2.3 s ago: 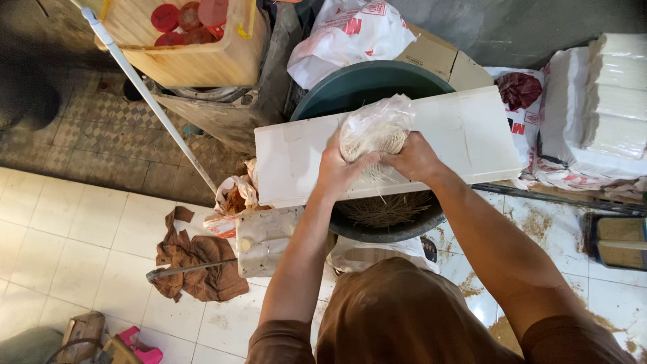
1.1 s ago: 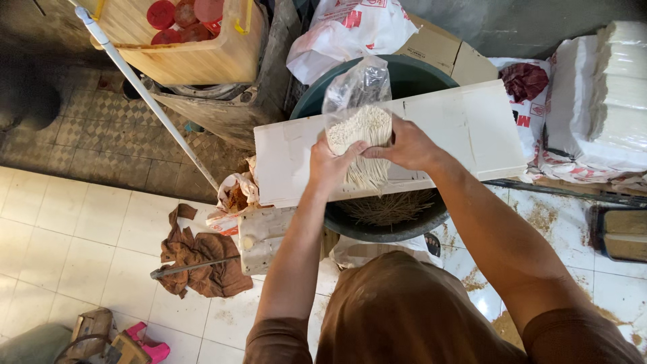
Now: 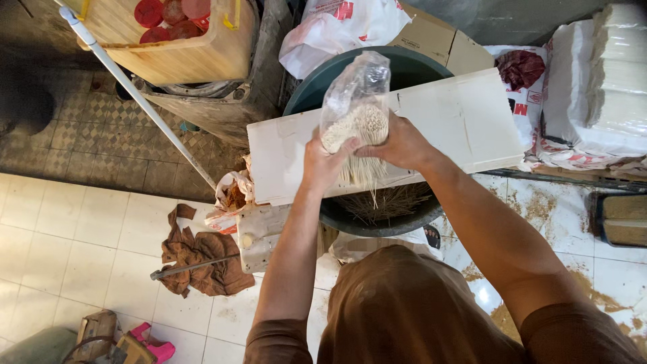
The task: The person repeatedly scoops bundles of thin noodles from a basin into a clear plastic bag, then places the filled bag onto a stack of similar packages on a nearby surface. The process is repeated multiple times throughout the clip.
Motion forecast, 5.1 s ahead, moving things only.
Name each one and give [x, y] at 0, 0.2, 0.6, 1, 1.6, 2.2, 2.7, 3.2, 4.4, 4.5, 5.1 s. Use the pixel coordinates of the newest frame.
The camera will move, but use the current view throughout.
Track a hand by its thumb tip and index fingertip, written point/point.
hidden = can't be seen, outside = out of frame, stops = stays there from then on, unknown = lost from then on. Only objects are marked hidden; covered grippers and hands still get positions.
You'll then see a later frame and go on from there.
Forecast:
clear plastic bag of thin noodles: [357, 129] [354, 128] [363, 125] [360, 129] [361, 132] [363, 130] [386, 169] [313, 133] [354, 135] [356, 133] [359, 124]
left hand: [359, 140]/[348, 124] [362, 138]/[349, 117] [364, 136]/[349, 114] [365, 148]/[343, 119] [367, 154]/[347, 120] [368, 144]/[354, 122] [379, 168]/[363, 157] [317, 148]/[307, 132] [363, 152]/[347, 124] [367, 154]/[345, 121] [368, 140]/[353, 119]
right hand: [357, 151]/[369, 116] [361, 145]/[364, 122] [366, 137]/[368, 113] [370, 148]/[377, 129] [366, 153]/[374, 126] [369, 144]/[366, 119] [385, 167]/[379, 151] [334, 143]/[330, 124] [364, 149]/[365, 120] [369, 146]/[367, 117] [368, 141]/[370, 121]

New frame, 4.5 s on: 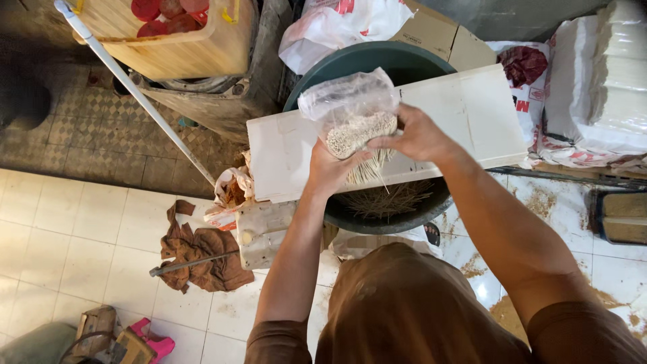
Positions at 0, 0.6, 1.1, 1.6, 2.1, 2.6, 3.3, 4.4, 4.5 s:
clear plastic bag of thin noodles: [360, 131] [363, 122] [368, 124] [394, 143] [390, 127] [390, 220] [363, 124] stops
left hand: [371, 153]/[349, 119] [372, 139]/[357, 117] [373, 146]/[354, 114] [394, 153]/[381, 134] [396, 141]/[388, 129] [375, 219]/[388, 217] [369, 142]/[355, 120] [363, 147]/[352, 126] [363, 152]/[355, 132]
right hand: [373, 144]/[372, 115] [372, 140]/[374, 119] [373, 136]/[373, 118] [396, 155]/[394, 144] [397, 144]/[399, 128] [408, 210]/[403, 206] [368, 138]/[367, 113] stops

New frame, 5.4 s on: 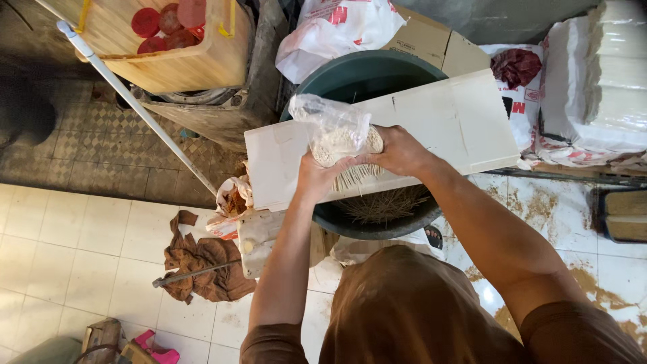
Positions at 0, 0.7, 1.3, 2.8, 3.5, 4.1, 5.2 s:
clear plastic bag of thin noodles: [344, 144] [349, 145] [388, 226] [365, 126] [359, 133] [362, 132] [355, 143]
left hand: [353, 162]/[341, 143] [356, 161]/[349, 143] [378, 212]/[386, 220] [371, 149]/[360, 129] [370, 154]/[354, 130] [373, 154]/[360, 132] [361, 160]/[353, 147]
right hand: [359, 163]/[361, 132] [362, 157]/[359, 127] [400, 207]/[397, 198] [375, 143]/[376, 110] [370, 151]/[376, 120] [371, 150]/[378, 118] [365, 155]/[369, 144]

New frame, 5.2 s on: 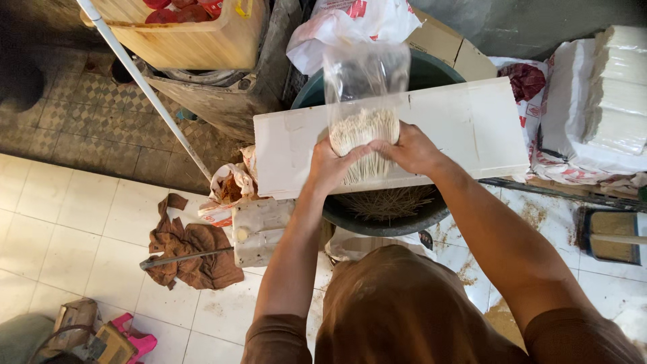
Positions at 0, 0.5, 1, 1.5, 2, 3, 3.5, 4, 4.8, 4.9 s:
clear plastic bag of thin noodles: [364, 131] [390, 224] [402, 166] [430, 185] [382, 163] [365, 130] [374, 163] [403, 222] [377, 133] [374, 131]
left hand: [368, 149]/[361, 135] [383, 240]/[388, 240] [409, 190]/[397, 153] [424, 194]/[409, 162] [381, 162]/[372, 142] [371, 152]/[355, 121] [362, 152]/[360, 140] [408, 233]/[406, 200] [382, 155]/[375, 134] [377, 151]/[370, 129]
right hand: [372, 145]/[376, 135] [408, 218]/[405, 201] [407, 184]/[412, 157] [418, 182]/[425, 169] [383, 171]/[381, 149] [373, 143]/[378, 122] [393, 148]/[385, 146] [408, 226]/[407, 200] [383, 146]/[388, 120] [387, 145]/[390, 114]

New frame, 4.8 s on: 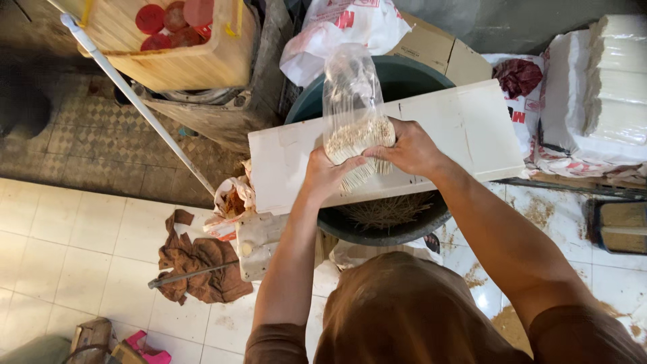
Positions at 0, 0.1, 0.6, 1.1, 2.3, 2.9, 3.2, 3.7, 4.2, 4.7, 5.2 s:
clear plastic bag of thin noodles: [359, 139] [356, 137] [359, 138] [355, 138] [375, 211] [387, 234] [375, 172] [360, 125] [359, 127] [359, 129] [356, 135]
left hand: [365, 159]/[357, 140] [360, 157]/[352, 135] [365, 158]/[354, 135] [360, 161]/[352, 146] [355, 197]/[372, 194] [380, 243]/[382, 241] [367, 183]/[360, 181] [363, 140]/[355, 126] [363, 147]/[357, 134] [363, 151]/[354, 133] [363, 152]/[353, 132]
right hand: [366, 151]/[368, 125] [370, 150]/[370, 118] [365, 153]/[367, 127] [366, 157]/[369, 131] [389, 186]/[384, 182] [397, 239]/[395, 206] [383, 185]/[392, 147] [360, 144]/[376, 98] [364, 142]/[369, 117] [365, 146]/[365, 123] [360, 156]/[374, 113]

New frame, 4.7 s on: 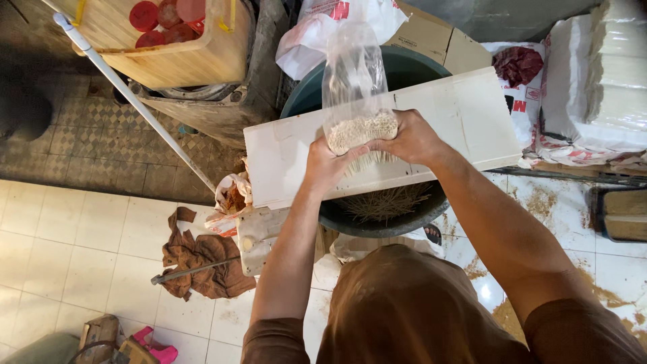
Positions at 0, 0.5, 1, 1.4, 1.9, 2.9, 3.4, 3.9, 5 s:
clear plastic bag of thin noodles: [361, 129] [358, 135] [357, 135] [355, 136] [374, 194] [361, 129] [361, 129] [350, 136] [389, 230]
left hand: [365, 151]/[356, 133] [366, 152]/[355, 133] [366, 157]/[347, 129] [363, 153]/[354, 132] [358, 185]/[366, 181] [368, 150]/[353, 120] [365, 151]/[346, 121] [361, 155]/[344, 127] [373, 236]/[376, 218]
right hand: [368, 146]/[367, 123] [363, 157]/[375, 112] [368, 150]/[363, 132] [366, 147]/[371, 128] [389, 175]/[385, 174] [372, 146]/[375, 120] [368, 147]/[375, 120] [361, 149]/[362, 127] [400, 217]/[393, 192]

